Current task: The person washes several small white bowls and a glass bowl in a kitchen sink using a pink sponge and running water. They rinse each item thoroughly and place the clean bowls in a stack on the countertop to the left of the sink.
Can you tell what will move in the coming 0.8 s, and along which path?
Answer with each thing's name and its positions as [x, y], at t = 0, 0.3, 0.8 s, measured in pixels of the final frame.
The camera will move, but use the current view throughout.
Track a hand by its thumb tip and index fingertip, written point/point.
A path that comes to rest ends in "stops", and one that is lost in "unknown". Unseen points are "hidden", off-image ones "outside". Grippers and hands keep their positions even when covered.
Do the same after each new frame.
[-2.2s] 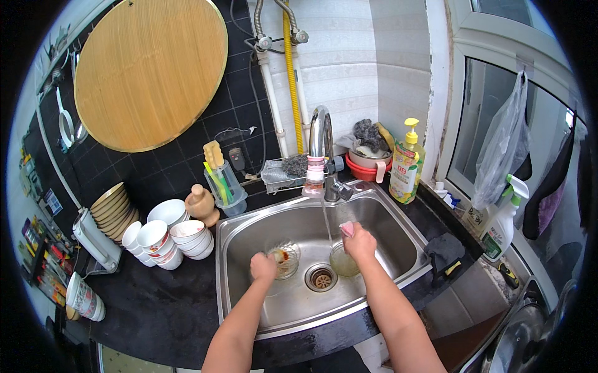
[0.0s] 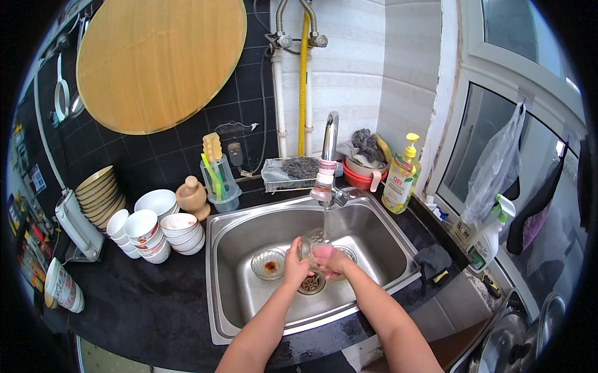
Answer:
pink sponge: [322, 251] [327, 242] [303, 256]
small clear glass bowl: [312, 245] [309, 247] [306, 261]
left hand: [306, 259]/[301, 241] [309, 259]/[302, 248] [313, 273]/[311, 258]
right hand: [315, 259]/[324, 259] [319, 251]/[326, 254] [314, 261]/[304, 239]

